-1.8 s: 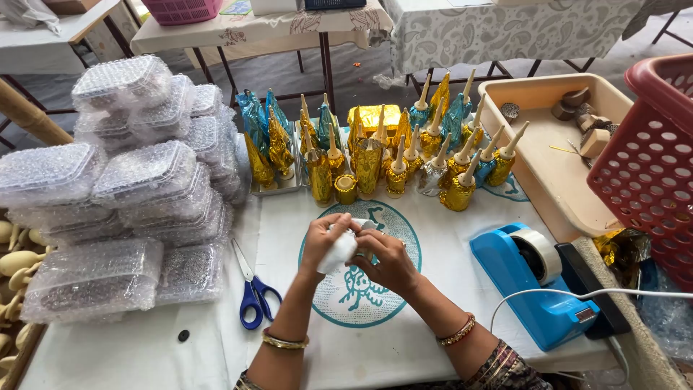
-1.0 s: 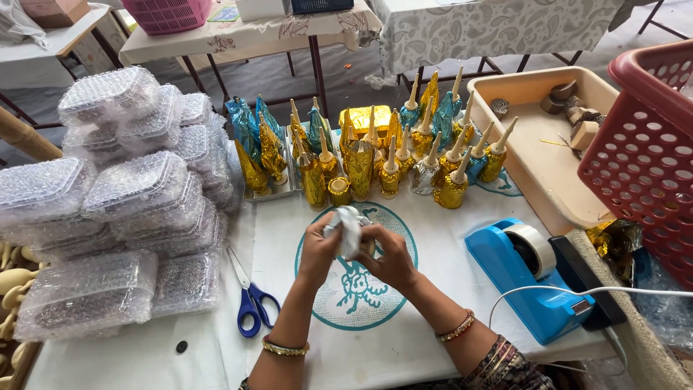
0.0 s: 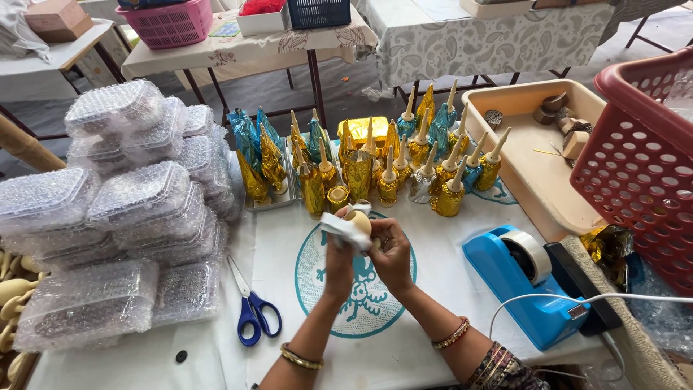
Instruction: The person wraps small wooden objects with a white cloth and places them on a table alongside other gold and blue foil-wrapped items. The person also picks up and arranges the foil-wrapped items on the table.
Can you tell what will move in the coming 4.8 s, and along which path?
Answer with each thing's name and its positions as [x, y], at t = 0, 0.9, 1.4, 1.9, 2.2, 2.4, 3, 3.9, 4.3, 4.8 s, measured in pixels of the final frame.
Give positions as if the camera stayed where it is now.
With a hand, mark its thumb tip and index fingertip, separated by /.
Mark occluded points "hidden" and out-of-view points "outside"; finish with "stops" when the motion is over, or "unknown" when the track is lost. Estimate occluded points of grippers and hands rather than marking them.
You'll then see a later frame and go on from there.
white cloth: [343, 231] [301, 254] [283, 245] stops
wooden ball-headed rattle: [357, 223] [304, 275] [291, 265] stops
large open-topped gold foil piece: [358, 175] [358, 175] [358, 175] [358, 175] [357, 177] [355, 178] [277, 194] [255, 203] stops
left hand: [341, 232]/[344, 214] [294, 242]/[298, 236] [339, 238]/[344, 230] [337, 241]/[342, 229] [336, 242]/[342, 231] [339, 243]/[345, 241] [366, 292]/[365, 286] [373, 285]/[370, 274] [412, 289]/[412, 280] [442, 296]/[446, 290]
right hand: [361, 239]/[369, 224] [354, 261]/[353, 237] [360, 218]/[376, 189] [352, 199]/[379, 165] [352, 200]/[377, 166] [350, 199]/[377, 165] [279, 223]/[288, 185] [285, 227]/[286, 184] [368, 130]/[364, 111] [349, 140]/[339, 124]

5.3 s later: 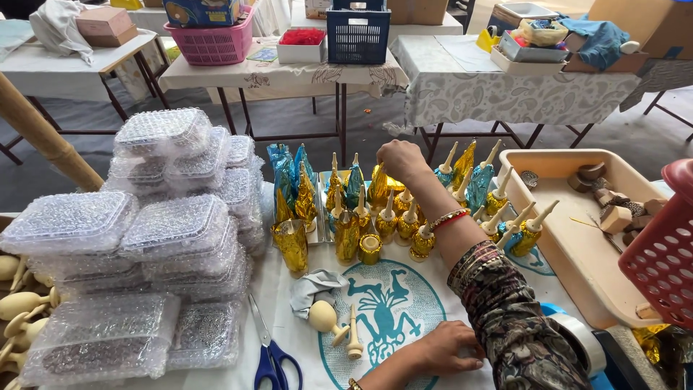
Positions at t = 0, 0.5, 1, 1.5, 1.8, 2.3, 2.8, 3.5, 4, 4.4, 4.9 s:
gold foil cone: [435, 198] [435, 198] [435, 198] [435, 198] [431, 200] [428, 195] stops
left hand: [480, 366]/[480, 357] [479, 366]/[487, 360] [480, 366]/[490, 360] [482, 365]/[490, 359] [483, 365]/[490, 358] [481, 362]/[489, 355] [482, 361]/[491, 356] [480, 362]/[490, 356] [481, 363]/[492, 357] stops
right hand: [386, 166]/[381, 165] [409, 183]/[409, 167] [410, 176]/[406, 177] [440, 178]/[433, 173] [441, 181]/[434, 172] [434, 173]/[430, 174] [429, 171]/[427, 162] [422, 172]/[424, 166] [420, 187]/[422, 168] [444, 207]/[443, 193] [456, 184]/[456, 187]

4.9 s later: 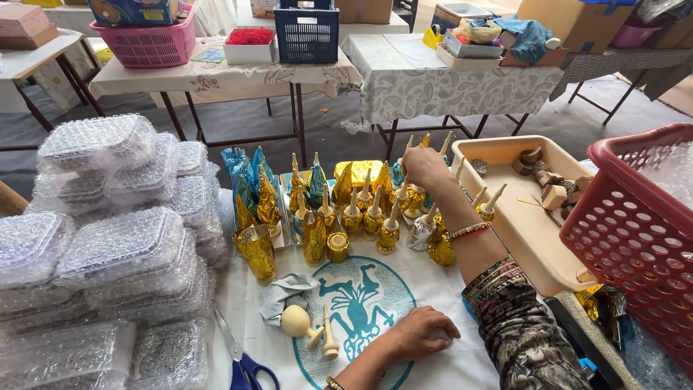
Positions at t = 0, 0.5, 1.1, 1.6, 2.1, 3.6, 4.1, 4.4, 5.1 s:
right hand: [409, 176]/[409, 179] [405, 182]/[403, 179] [401, 190]/[402, 185] [406, 180]/[404, 182] [407, 181]/[404, 184] [430, 200]/[430, 204] [431, 196]/[431, 195] stops

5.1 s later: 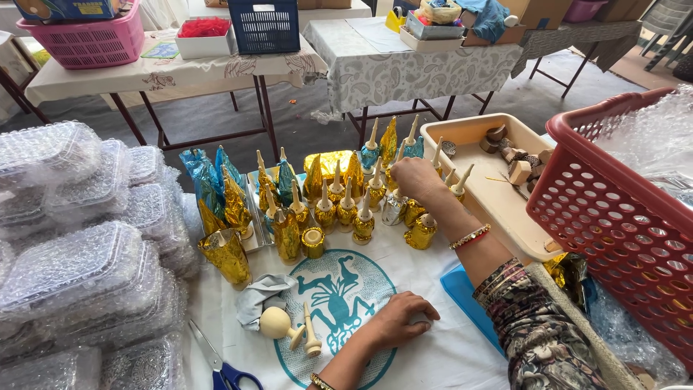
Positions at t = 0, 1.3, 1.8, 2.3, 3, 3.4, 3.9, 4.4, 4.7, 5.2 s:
blue foil-wrapped rattle: hidden [437, 207] [437, 207] [441, 209] [454, 227] stops
gold foil-wrapped rattle: [457, 195] [457, 195] [457, 195] [457, 195] [457, 195] [453, 199] [477, 221] [481, 233] stops
right hand: [403, 183]/[399, 184] [421, 181]/[425, 170] [432, 185]/[430, 186] [454, 178]/[447, 172] [463, 193]/[466, 188] [466, 180]/[464, 167] [495, 185]/[501, 176] [480, 189]/[496, 179] [414, 209]/[409, 202] [351, 194]/[356, 174]

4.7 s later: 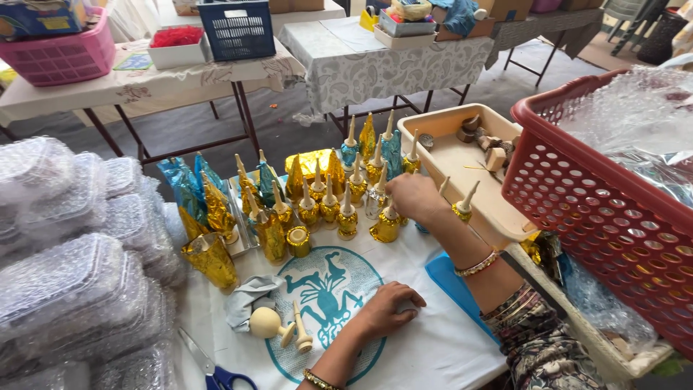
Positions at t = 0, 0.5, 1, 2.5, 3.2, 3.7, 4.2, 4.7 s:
gold foil-wrapped rattle: [346, 222] [346, 222] [346, 222] [357, 210] [354, 214] stops
right hand: [394, 202]/[389, 196] [331, 191]/[334, 172] [331, 173]/[335, 171] [355, 178]/[359, 178] [355, 182]/[360, 178] [395, 201]/[394, 199] [388, 196]/[386, 193] [292, 223]/[287, 200]

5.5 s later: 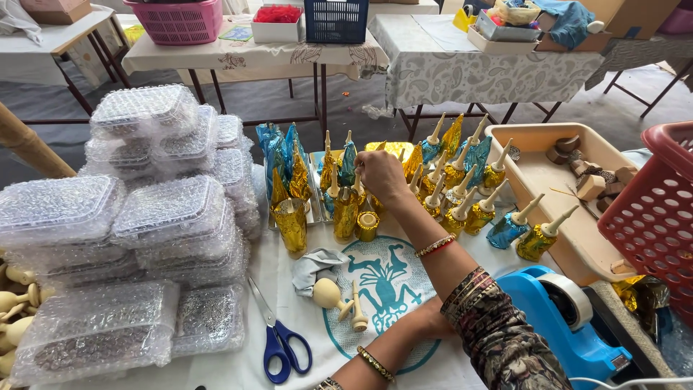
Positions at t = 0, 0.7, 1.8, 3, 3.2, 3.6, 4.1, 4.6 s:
gold foil-wrapped rattle: [358, 196] [461, 187] hidden [487, 234] stops
blue foil-wrapped rattle: [330, 200] [330, 200] [330, 200] [463, 178] [518, 217] [521, 228] stops
left hand: [485, 329]/[496, 301] [476, 330]/[486, 323] stops
right hand: [355, 167]/[355, 166] [500, 137]/[494, 135] [410, 183]/[406, 183] [494, 120]/[491, 116] [541, 163]/[540, 157] [550, 203]/[548, 203] [533, 212]/[532, 211] [545, 211]/[545, 213]

